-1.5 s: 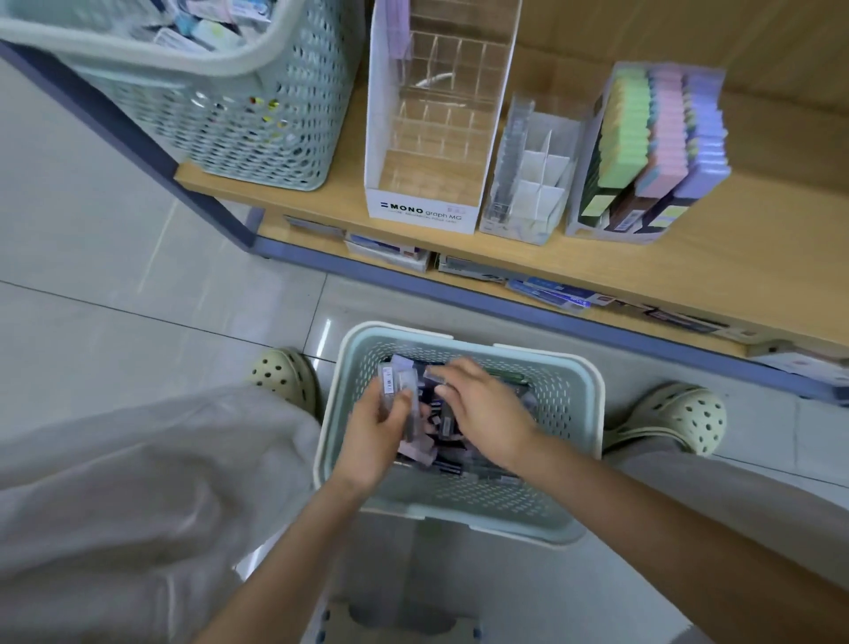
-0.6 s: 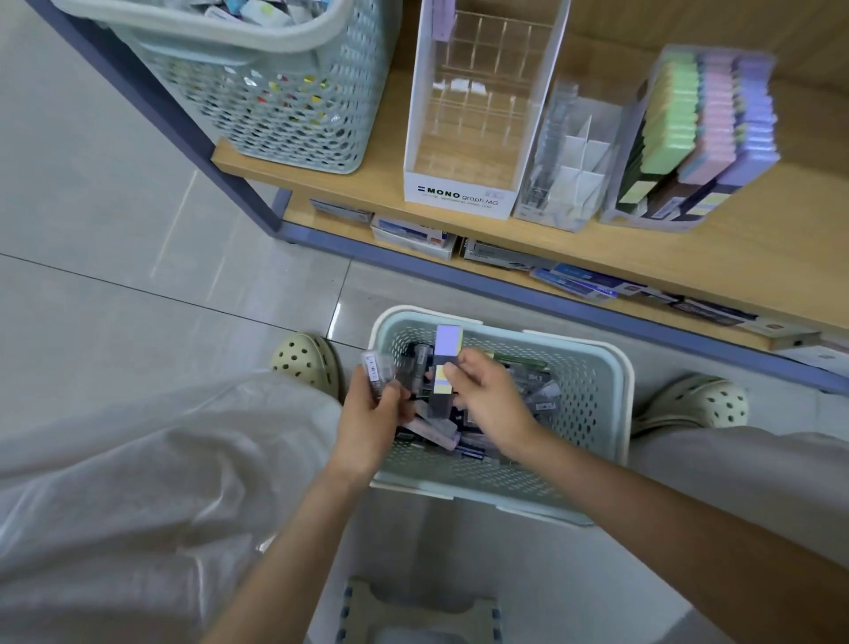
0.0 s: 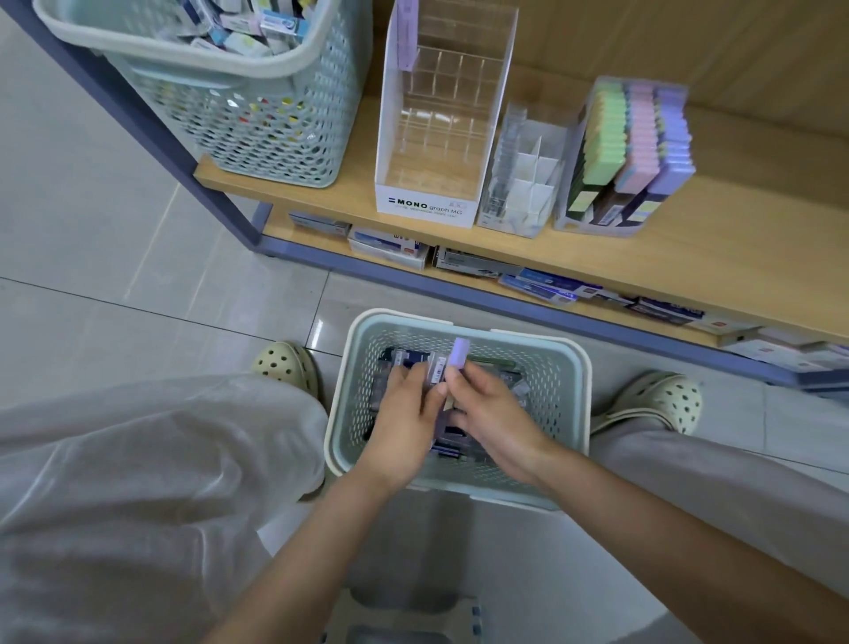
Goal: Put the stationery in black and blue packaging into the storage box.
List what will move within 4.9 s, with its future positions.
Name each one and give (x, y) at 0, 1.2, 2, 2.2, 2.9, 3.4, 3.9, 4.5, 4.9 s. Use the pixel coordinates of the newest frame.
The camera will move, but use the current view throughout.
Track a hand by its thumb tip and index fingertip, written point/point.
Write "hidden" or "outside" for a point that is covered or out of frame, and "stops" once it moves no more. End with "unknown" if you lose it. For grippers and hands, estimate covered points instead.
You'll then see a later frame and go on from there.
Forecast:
purple-capped lead case: (454, 368) (561, 391) (548, 372) (558, 360) (688, 184) (654, 199) (660, 198) (679, 191) (679, 191)
green-capped lead case: hidden (482, 366) (502, 359) (508, 342) (539, 240) (533, 234) (532, 231) (583, 261) (603, 228)
clear lead case: hidden (539, 402) (524, 365) (538, 333) (569, 251) (562, 245) (562, 242) (588, 307) (612, 276)
clear lead case: (435, 372) hidden hidden hidden (556, 245) (550, 238) (548, 235) (578, 301) (595, 271)
left hand: (438, 376)/(446, 383) (464, 355)/(461, 360) (537, 353)/(542, 362) (553, 334)/(559, 364) (580, 233)/(580, 241) (573, 231)/(569, 241) (575, 223)/(569, 232) (623, 275)/(623, 259) (627, 264)/(631, 269)
right hand: (445, 366)/(424, 372) (540, 371)/(534, 390) (530, 328)/(500, 355) (552, 308)/(518, 337) (704, 173)/(693, 168) (666, 193)/(654, 185) (683, 194)/(682, 188) (579, 257)/(577, 240) (608, 198)/(618, 164)

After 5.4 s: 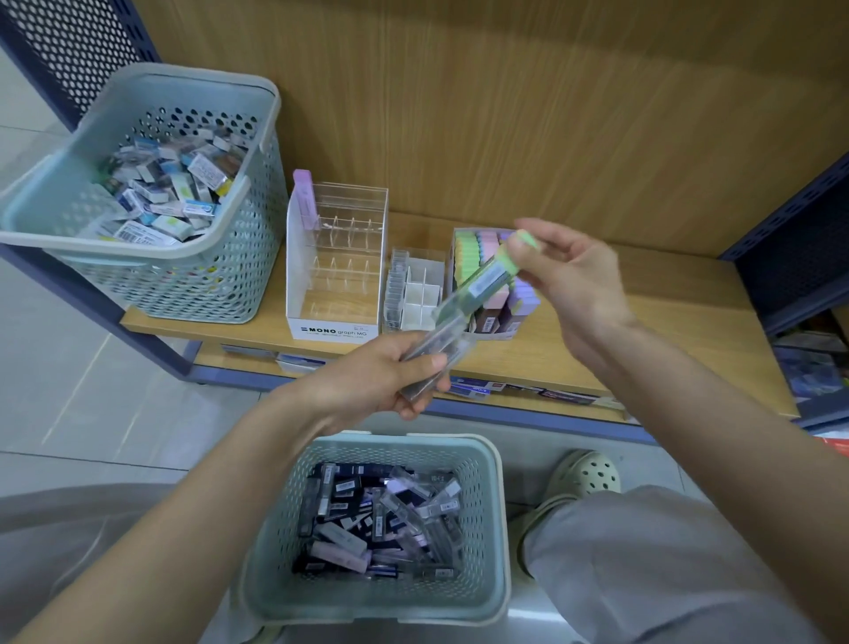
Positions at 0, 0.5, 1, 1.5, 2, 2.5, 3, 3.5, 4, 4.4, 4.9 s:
green-capped lead case: (486, 280) (480, 301) (467, 303) (468, 310) stops
clear lead case: (442, 361) (401, 334) (404, 334) (407, 337) (422, 342) (409, 375) (429, 254) (419, 266) hidden hidden hidden
clear lead case: (431, 348) (389, 327) (393, 327) (395, 331) (405, 346) (376, 324) (334, 289) (342, 291) (366, 291) (395, 267) (421, 251)
left hand: (447, 355)/(456, 364) (402, 334)/(413, 336) (404, 335)/(415, 331) (405, 339)/(414, 333) (417, 354)/(430, 352) (390, 334)/(387, 346) (329, 296)/(334, 316) (337, 295)/(341, 303) (368, 288)/(359, 277) (382, 258)/(367, 242) (380, 323)/(401, 299)
right hand: (503, 242)/(511, 221) (478, 295)/(478, 281) (458, 297)/(459, 285) (475, 306)/(475, 297) (413, 345)/(418, 328) (402, 396)/(369, 342) (428, 238)/(422, 234) (420, 247)/(414, 244) (375, 299)/(371, 293) (412, 281)/(414, 272) (433, 236)/(427, 227)

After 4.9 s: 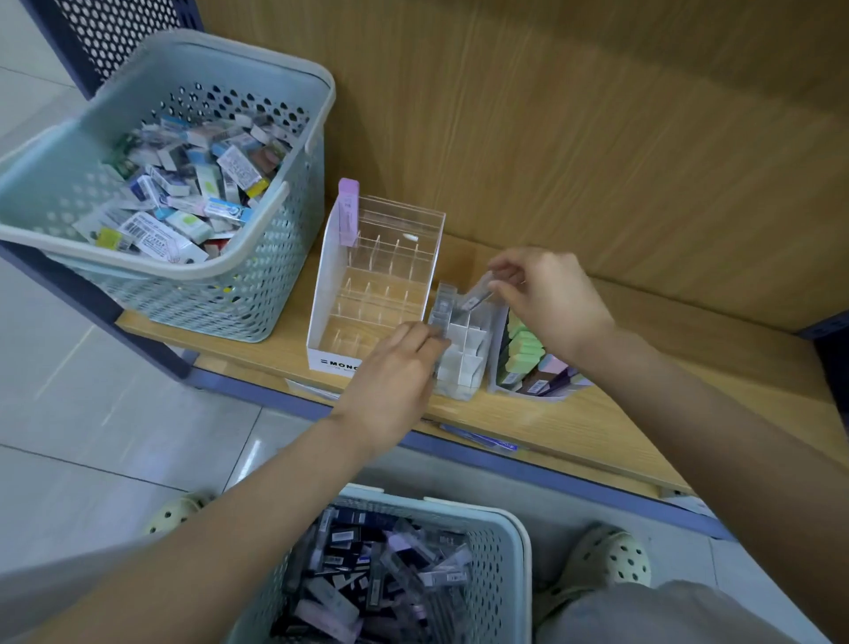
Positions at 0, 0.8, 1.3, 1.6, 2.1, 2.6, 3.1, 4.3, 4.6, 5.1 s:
clear lead case: (476, 293) (460, 308) hidden hidden hidden hidden hidden hidden hidden hidden
clear lead case: hidden hidden hidden hidden hidden (406, 543) (320, 549) (254, 548) (260, 559) (294, 554)
clear lead case: hidden hidden hidden hidden hidden (366, 540) (298, 546) (235, 544) (245, 553) (281, 552)
left hand: (416, 370)/(442, 344) (419, 375)/(452, 326) (346, 531)/(389, 486) (344, 562)/(363, 533) (383, 574)/(375, 552) (367, 563)/(370, 558) (323, 545)/(324, 554) (259, 543)/(264, 553) (267, 562)/(271, 564) (356, 550)/(348, 545)
right hand: (494, 278)/(486, 265) (483, 301)/(466, 285) (453, 497)/(431, 467) (422, 573)/(413, 528) (409, 586)/(404, 572) (411, 564)/(407, 557) (352, 571)/(350, 550) (396, 577)/(372, 545) (383, 557)/(382, 555) (357, 579)/(345, 565)

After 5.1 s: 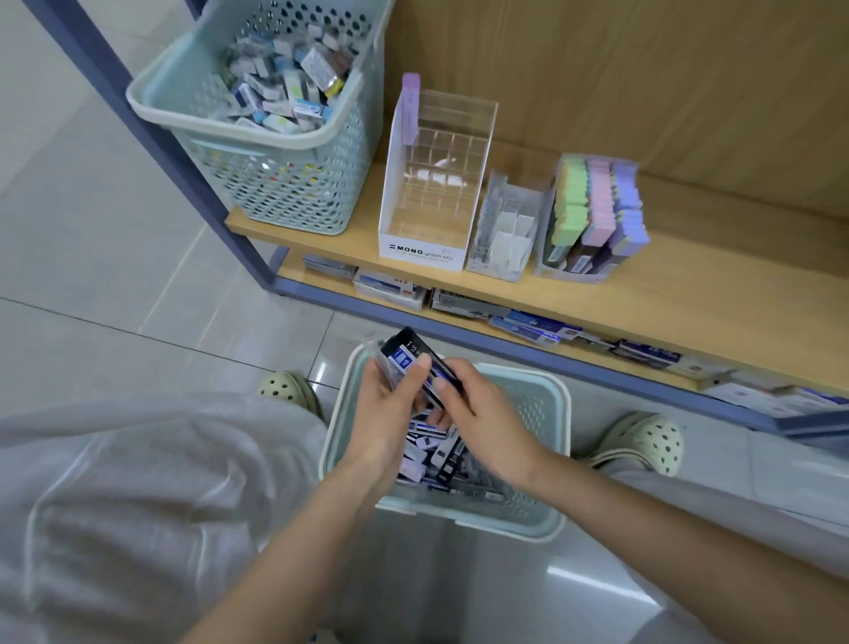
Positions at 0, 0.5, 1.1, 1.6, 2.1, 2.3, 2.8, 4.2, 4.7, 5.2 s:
clear lead case: (385, 361) (443, 314) (380, 183) (352, 147) (349, 146) (355, 150) (380, 173) (366, 144) (387, 166) (520, 190)
clear lead case: (375, 359) (433, 322) (373, 192) (348, 159) (346, 158) (351, 162) (371, 169) (348, 134) (376, 166) (449, 216)
black and blue lead case: (432, 361) (477, 349) (497, 165) (427, 101) (427, 116) stops
black and blue lead case: (413, 370) (455, 352) (400, 215) (372, 182) (371, 180) (378, 184) (400, 202) (427, 118) stops
left hand: (430, 357)/(423, 362) (477, 344)/(469, 309) (413, 187)/(401, 199) (386, 156)/(368, 171) (385, 153)/(369, 164) (392, 159)/(376, 168) (420, 183)/(398, 184) (355, 160)/(365, 156) (407, 167)/(399, 171) (443, 225)/(453, 230)
right hand: (432, 378)/(422, 374) (455, 369)/(461, 295) (505, 148)/(504, 134) (437, 85)/(427, 83) (434, 95)/(427, 89) (432, 90)/(433, 79) (405, 109)/(399, 124) (442, 93)/(428, 77) (400, 193)/(386, 166) (523, 173)/(528, 168)

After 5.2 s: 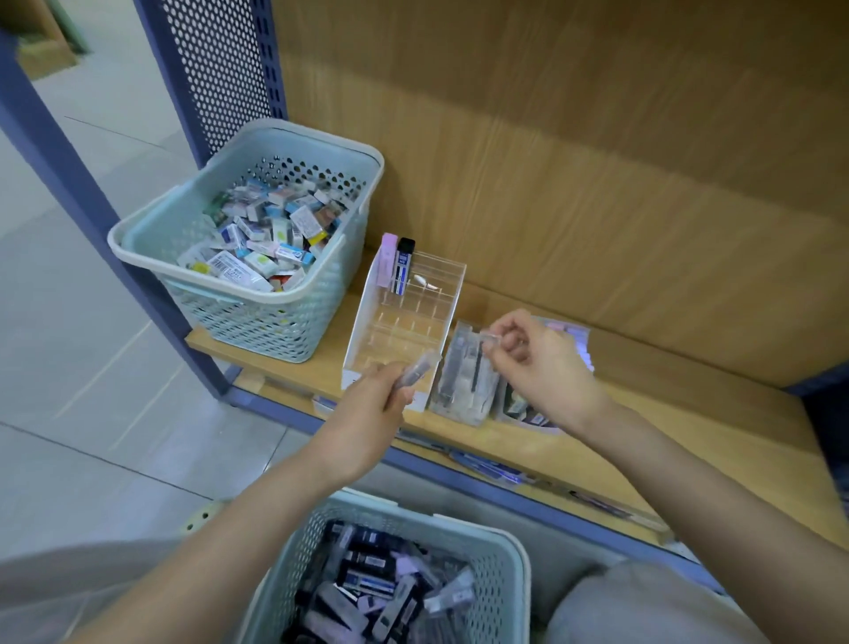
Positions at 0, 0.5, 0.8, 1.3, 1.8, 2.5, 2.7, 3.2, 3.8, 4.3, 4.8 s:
clear lead case: (483, 356) (484, 333) (481, 338) (477, 347) hidden hidden hidden hidden hidden hidden hidden
clear lead case: (413, 373) (409, 374) (417, 375) (425, 382) (464, 359) (478, 340) (475, 346) hidden hidden hidden hidden
left hand: (406, 383)/(416, 387) (403, 385)/(407, 386) (414, 377)/(420, 381) (423, 375)/(430, 373) (452, 364)/(451, 365) (440, 400)/(455, 370) (440, 394)/(456, 371) (436, 385)/(466, 354) (341, 560)/(374, 523) (344, 620)/(358, 598) (351, 593)/(351, 602)
right hand: (486, 341)/(490, 337) (490, 326)/(494, 320) (488, 328)/(490, 323) (494, 332)/(482, 330) (484, 356)/(482, 348) (486, 330)/(483, 322) (483, 342)/(483, 334) (504, 352)/(482, 338) (435, 569)/(420, 534) (386, 611)/(418, 580) (406, 586)/(417, 578)

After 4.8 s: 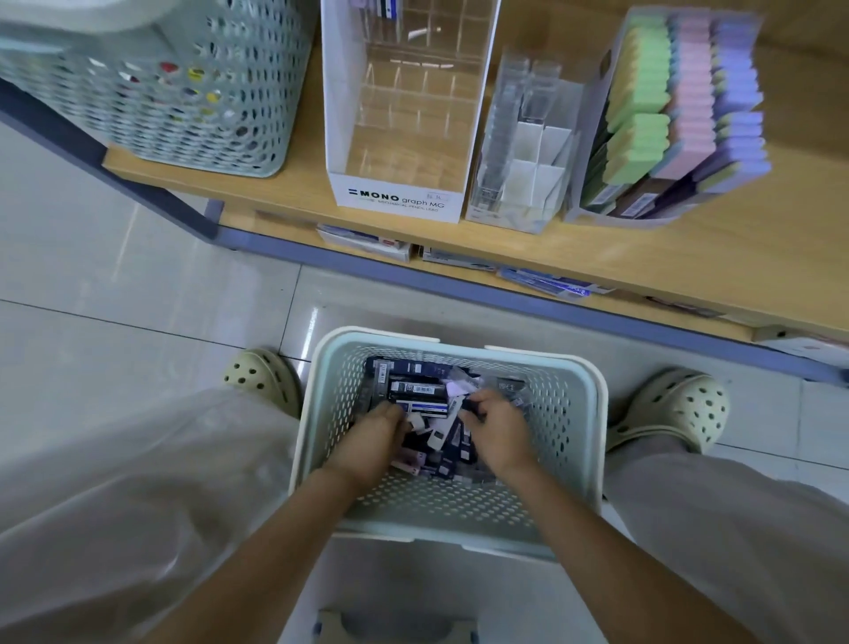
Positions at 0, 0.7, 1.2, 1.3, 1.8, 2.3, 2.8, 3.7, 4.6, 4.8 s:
black and blue lead case: (422, 408) (422, 408) (415, 413) (413, 412) (428, 413) (384, 409) (484, 418) outside outside outside
bunch of black and blue lead cases: (397, 428) (382, 411) (354, 434) (359, 436) (356, 438) (363, 409) (446, 381) (216, 9) (256, 46) (270, 50)
left hand: (404, 421)/(405, 428) (394, 388)/(402, 386) (366, 411)/(371, 421) (371, 411)/(376, 428) (378, 419)/(374, 427) (389, 396)/(395, 387) (496, 379)/(500, 327) outside (264, 40)/(270, 59) (280, 38)/(285, 51)
right hand: (460, 410)/(470, 401) (408, 443)/(405, 444) (432, 416)/(426, 386) (435, 414)/(428, 384) (431, 426)/(435, 406) (383, 453)/(394, 436) (463, 446)/(429, 288) outside outside outside

